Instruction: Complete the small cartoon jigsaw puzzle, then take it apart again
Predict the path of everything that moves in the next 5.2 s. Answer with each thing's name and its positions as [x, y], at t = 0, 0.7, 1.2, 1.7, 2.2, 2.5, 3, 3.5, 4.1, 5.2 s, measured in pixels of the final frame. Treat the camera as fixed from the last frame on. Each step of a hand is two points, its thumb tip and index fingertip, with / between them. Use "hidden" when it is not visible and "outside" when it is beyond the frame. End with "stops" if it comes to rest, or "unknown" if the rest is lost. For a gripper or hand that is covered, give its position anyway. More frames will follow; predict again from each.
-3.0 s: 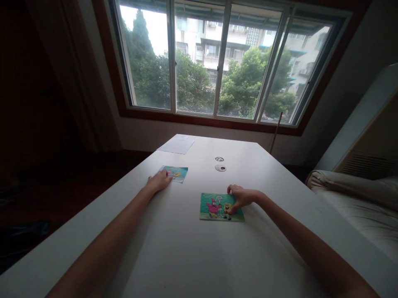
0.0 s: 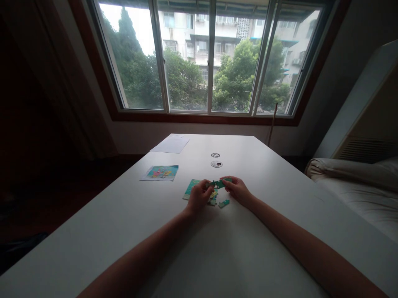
right hand: [224, 181]/[221, 181] [220, 186]/[220, 185] [219, 186]/[220, 185] [220, 186]/[219, 184] [218, 190]/[220, 186] [220, 186]/[221, 183] [221, 184]/[221, 182] [220, 188]/[221, 185] [219, 186]/[221, 185] [217, 190]/[219, 189]

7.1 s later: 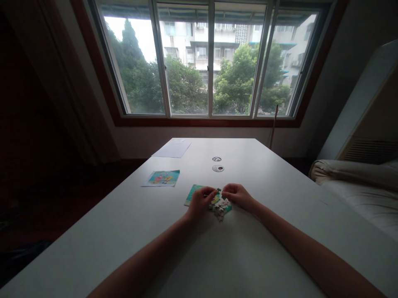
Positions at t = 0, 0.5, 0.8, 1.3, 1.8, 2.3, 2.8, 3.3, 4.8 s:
green cartoon jigsaw puzzle: [197, 196] [206, 199] [196, 194] [196, 195] [194, 194] [194, 197] [193, 198] [192, 206] [187, 208]
bunch of loose jigsaw pieces: [221, 208] [221, 208] [221, 209] [220, 211] [217, 213] [216, 213] [215, 212] [217, 213] [219, 217]
left hand: [217, 192]/[218, 194] [209, 201]/[210, 189] [199, 200]/[198, 188] [201, 201]/[198, 187] [196, 201]/[195, 184] [192, 205]/[193, 184] [192, 207]/[193, 186] [193, 209]/[193, 192] [193, 198]/[197, 188]
right hand: [222, 195]/[223, 195] [222, 201]/[220, 197] [231, 216]/[228, 208] [231, 214]/[226, 207] [226, 219]/[220, 209] [230, 215]/[228, 212] [229, 206]/[221, 210] [226, 200]/[223, 198] [217, 214]/[214, 200]

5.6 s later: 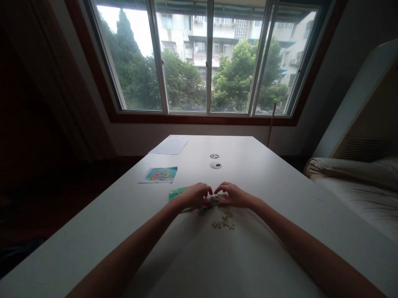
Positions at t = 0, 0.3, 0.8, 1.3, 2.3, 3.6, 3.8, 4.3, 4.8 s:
left hand: [211, 205]/[213, 198] [212, 203]/[213, 200] [211, 196]/[209, 193] [213, 209]/[213, 202] [208, 215]/[205, 205] [204, 214]/[206, 212] [202, 215]/[205, 209] [204, 216]/[207, 209] [205, 211]/[206, 208]
right hand: [219, 206]/[215, 195] [218, 203]/[217, 198] [221, 202]/[215, 194] [221, 207]/[219, 201] [217, 212]/[213, 202] [214, 213]/[212, 209] [217, 211]/[213, 207] [217, 216]/[217, 210] [217, 210]/[215, 207]

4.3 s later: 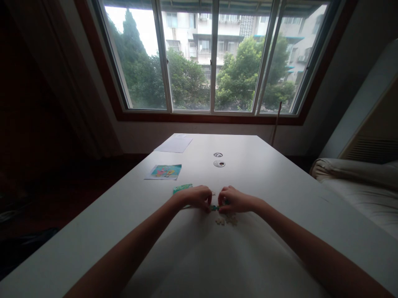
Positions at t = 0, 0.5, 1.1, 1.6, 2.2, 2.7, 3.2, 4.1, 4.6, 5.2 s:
green cartoon jigsaw puzzle: [182, 192] [182, 192] [182, 192] [182, 192] [182, 192] [182, 192] [179, 198] [177, 204] [173, 218] [176, 219]
bunch of loose jigsaw pieces: [225, 214] [224, 213] [227, 212] [227, 212] [227, 212] [221, 213] [206, 200] [207, 194] [211, 204] [211, 204]
left hand: [208, 212]/[210, 206] [209, 208]/[210, 205] [213, 198]/[215, 194] [218, 192]/[215, 197] [215, 196]/[213, 196] [188, 191]/[185, 193] [179, 203]/[176, 184] [169, 216]/[176, 191] [174, 229]/[186, 201] [187, 206]/[190, 200]
right hand: [221, 213]/[220, 207] [221, 207]/[218, 204] [223, 195]/[224, 194] [221, 197]/[221, 193] [223, 193]/[219, 187] [227, 249]/[218, 198] [202, 211]/[198, 194] [201, 198]/[198, 193] [192, 230]/[191, 212] [198, 205]/[200, 205]

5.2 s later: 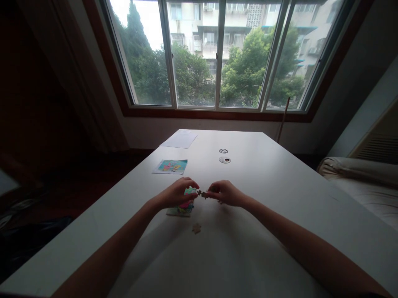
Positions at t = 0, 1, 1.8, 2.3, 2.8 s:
left hand: [196, 196]/[198, 190] [209, 194]/[207, 194] [202, 192]/[204, 192] [198, 227]/[200, 207] [201, 190]/[203, 188]
right hand: [207, 195]/[209, 196] [216, 192]/[216, 188] [218, 191]/[218, 188] [221, 190]/[219, 189] [212, 220]/[206, 209]

